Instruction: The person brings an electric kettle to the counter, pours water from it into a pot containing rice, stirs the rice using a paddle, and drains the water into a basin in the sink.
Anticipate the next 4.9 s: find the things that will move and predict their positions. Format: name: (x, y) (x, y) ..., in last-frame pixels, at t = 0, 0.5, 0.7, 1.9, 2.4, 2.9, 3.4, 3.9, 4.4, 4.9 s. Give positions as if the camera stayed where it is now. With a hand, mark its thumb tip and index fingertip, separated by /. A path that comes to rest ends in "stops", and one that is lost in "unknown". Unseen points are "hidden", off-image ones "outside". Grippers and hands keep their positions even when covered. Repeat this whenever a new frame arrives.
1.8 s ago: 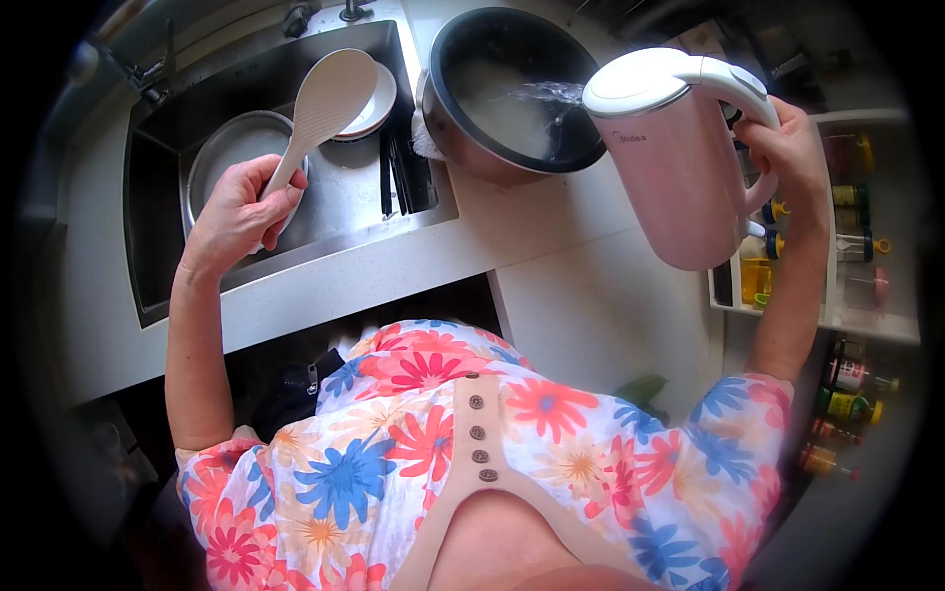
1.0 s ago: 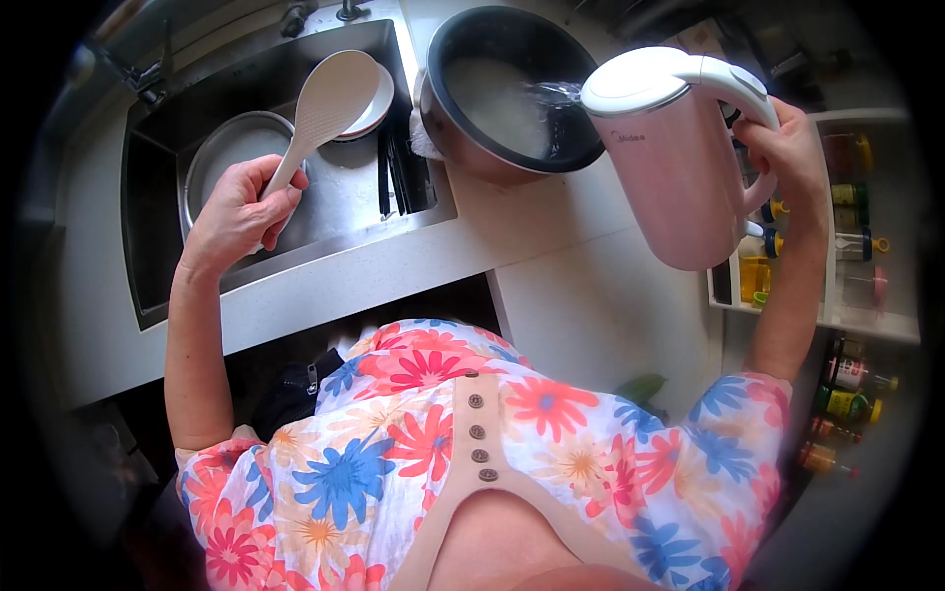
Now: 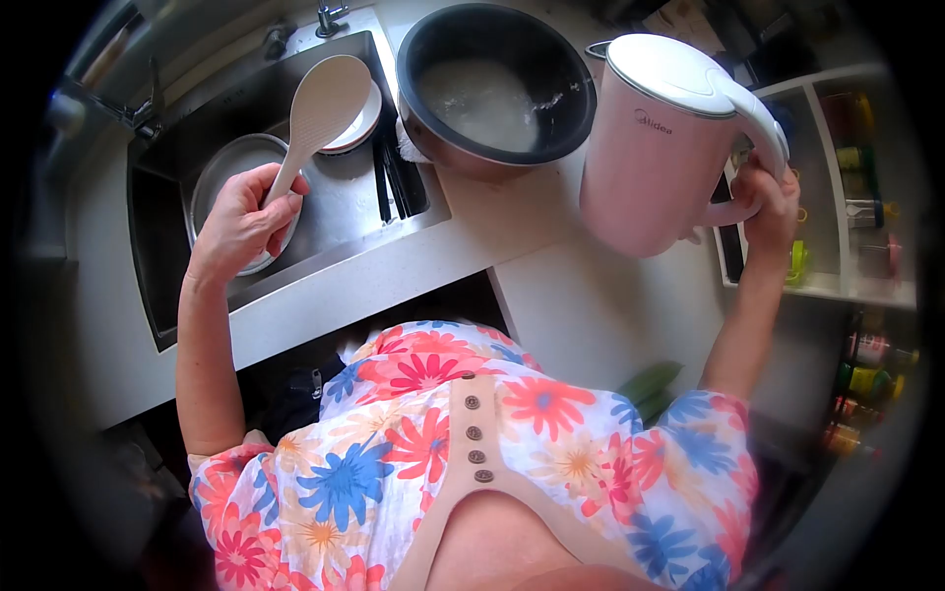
pink electric kettle: (660, 148) (672, 195) (671, 204) (645, 225) stops
white rice paddle: (310, 131) (331, 110) (362, 91) (510, 109) (531, 75) (481, 116) (552, 65) (540, 47) (475, 73) (480, 84)
left hand: (305, 190)/(306, 196) (335, 147)/(337, 156) (359, 115)/(374, 132) (530, 141)/(542, 134) (410, 80)/(403, 62) (413, 83)/(413, 67) (412, 82)/(416, 69) (414, 83)/(407, 67) (414, 82)/(415, 68) (415, 83)/(421, 70)
right hand: (747, 169)/(747, 160) (733, 240)/(736, 235) (727, 254)/(730, 251) (632, 254)/(626, 210) (558, 94)/(554, 86) (517, 120)/(507, 113) (578, 72)/(573, 72) (553, 64)/(556, 68) (521, 91)/(522, 94) (517, 97)/(520, 100)

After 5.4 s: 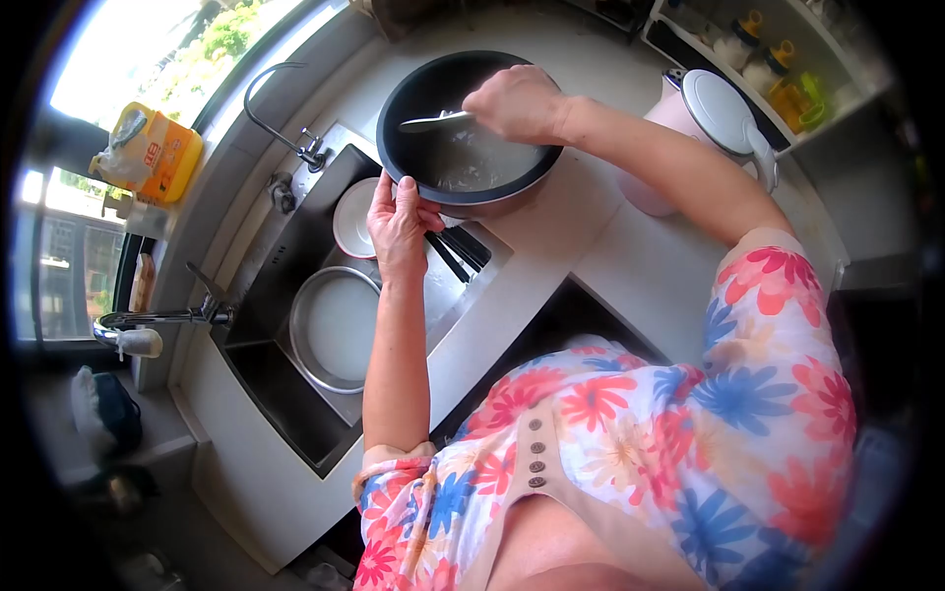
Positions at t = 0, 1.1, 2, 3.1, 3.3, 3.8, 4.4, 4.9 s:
white rice paddle: (450, 118) (493, 102) (491, 109) (488, 107) (482, 100) (490, 161) (482, 98) (486, 162)
right hand: (489, 117)/(488, 119) (520, 101)/(517, 102) (512, 102)/(507, 99) (511, 101)/(505, 95) (510, 94)/(504, 92) (520, 145)/(512, 142) (506, 91)/(500, 88) (509, 149)/(504, 145)

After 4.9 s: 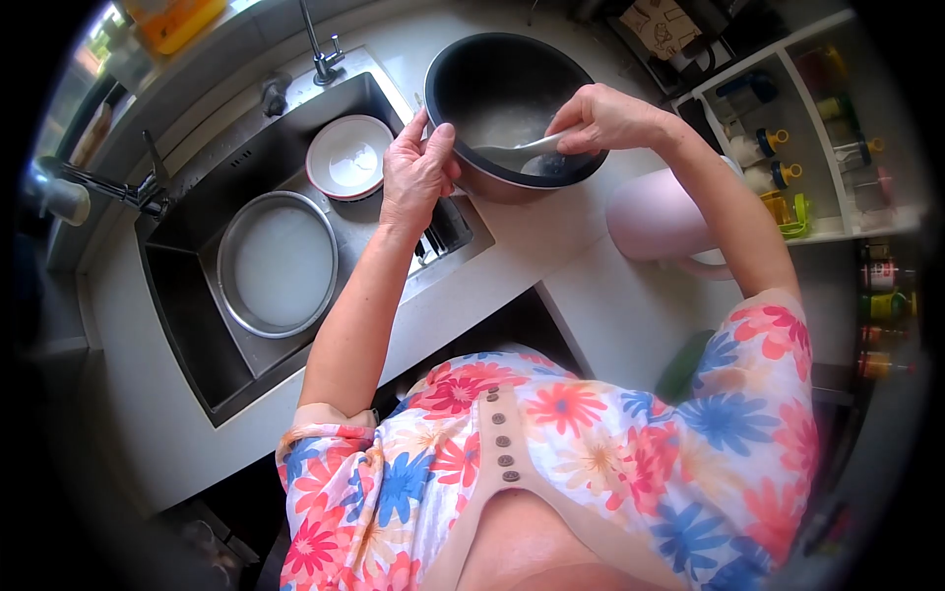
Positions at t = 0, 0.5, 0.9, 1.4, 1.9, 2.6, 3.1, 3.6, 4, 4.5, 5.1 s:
white rice paddle: (532, 149) (541, 101) (537, 130) (524, 143) (539, 100) (525, 133) (536, 106) (528, 149) (549, 95) (540, 153) (544, 103)
right hand: (563, 147)/(553, 141) (569, 105)/(562, 99) (572, 134)/(560, 127) (554, 139)/(547, 133) (569, 107)/(560, 100) (558, 133)/(551, 124) (564, 111)/(556, 104) (561, 146)/(552, 141) (574, 99)/(568, 94) (576, 152)/(562, 148) (570, 109)/(564, 102)

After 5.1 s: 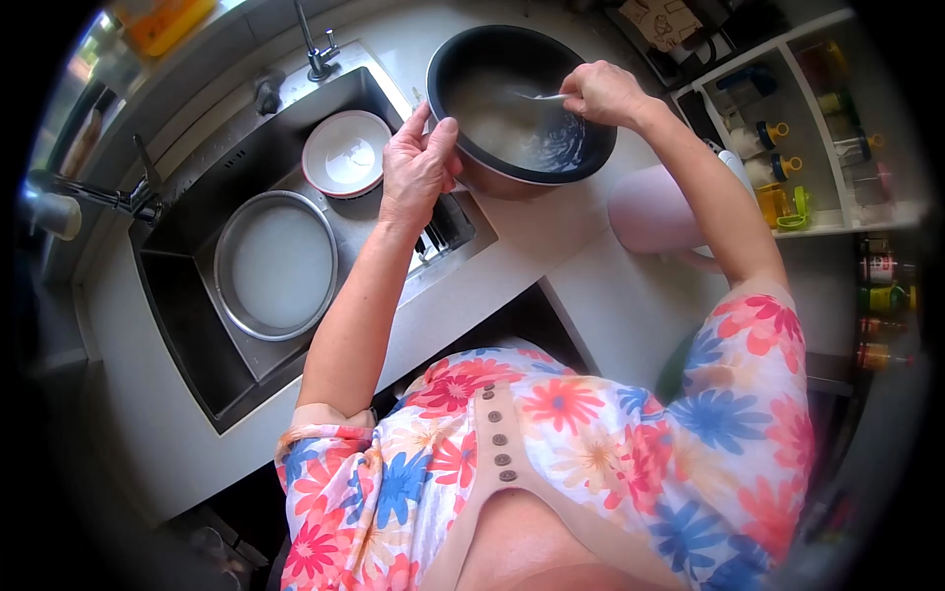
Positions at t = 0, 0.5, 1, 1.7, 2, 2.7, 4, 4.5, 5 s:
white rice paddle: (546, 98) (538, 131) (528, 132) (547, 141) (531, 139) (545, 106) (541, 119) (528, 145) (546, 82)
right hand: (573, 103)/(567, 96) (572, 133)/(558, 122) (560, 128)/(553, 120) (575, 140)/(564, 136) (562, 138)/(554, 135) (573, 111)/(564, 104) (572, 122)/(562, 114) (561, 140)/(552, 132) (577, 91)/(570, 84)

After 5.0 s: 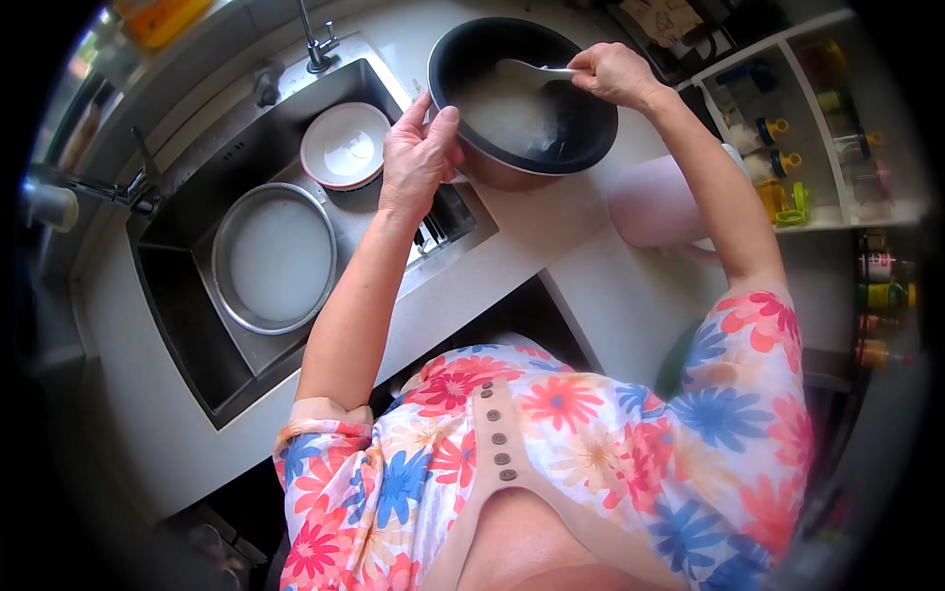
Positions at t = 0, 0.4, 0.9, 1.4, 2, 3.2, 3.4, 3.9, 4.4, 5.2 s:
white rice paddle: (548, 74) (544, 141) (537, 100) (542, 114) (584, 61) (619, 41) (590, 15) (371, 3) (254, 66) (228, 86)
black rice cooker pot: (521, 102) (520, 100) (522, 101) (520, 102) (517, 102) (502, 103) (472, 117) (333, 187) (288, 226) (276, 232)
left hand: (456, 107)/(443, 88) (456, 108)/(442, 88) (456, 107)/(442, 87) (455, 108)/(440, 88) (457, 107)/(441, 89) (420, 120)/(412, 96) (390, 156)/(385, 129) (299, 267)/(302, 245) (283, 296)/(285, 287) (288, 301)/(291, 294)
right hand: (579, 83)/(572, 76) (581, 140)/(567, 132) (562, 105)/(554, 97) (574, 117)/(567, 107) (622, 107)/(617, 113) (594, 80)/(597, 85) (570, 69)/(575, 74) (388, 73)/(404, 71) (285, 116)/(305, 112) (250, 131)/(271, 121)

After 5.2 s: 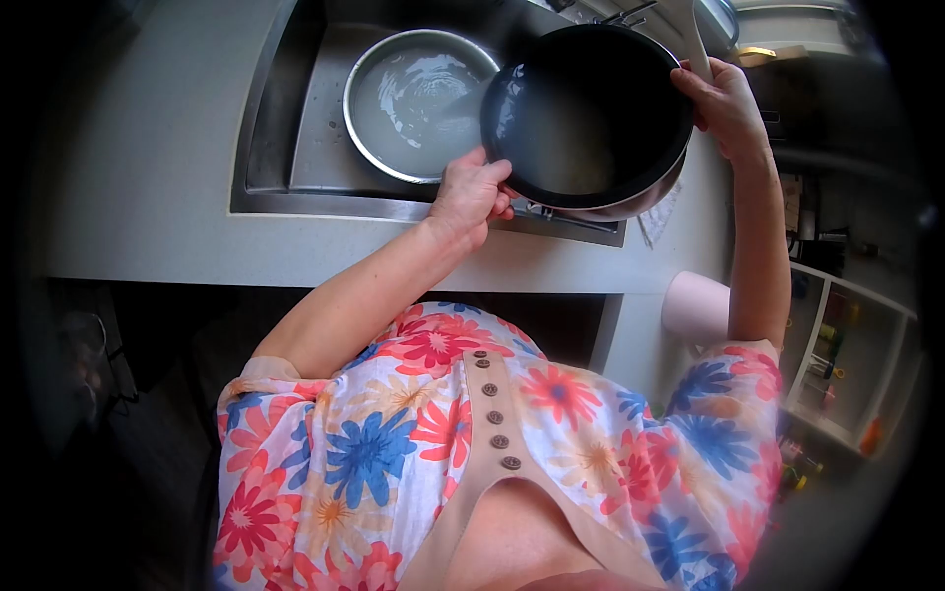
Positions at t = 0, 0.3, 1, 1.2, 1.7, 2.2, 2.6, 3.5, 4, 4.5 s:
white rice paddle: (692, 35) (691, 29) (687, 22) (687, 22) (688, 20) (687, 21) (681, 17) (664, 11) (660, 10) (655, 7)
right hand: (670, 66)/(672, 76) (669, 61)/(671, 69) (668, 54)/(671, 66) (669, 54)/(671, 65) (667, 49)/(671, 59) (666, 49)/(670, 56) (663, 47)/(669, 56) (649, 38)/(656, 49) (645, 37)/(653, 47) (641, 33)/(648, 41)

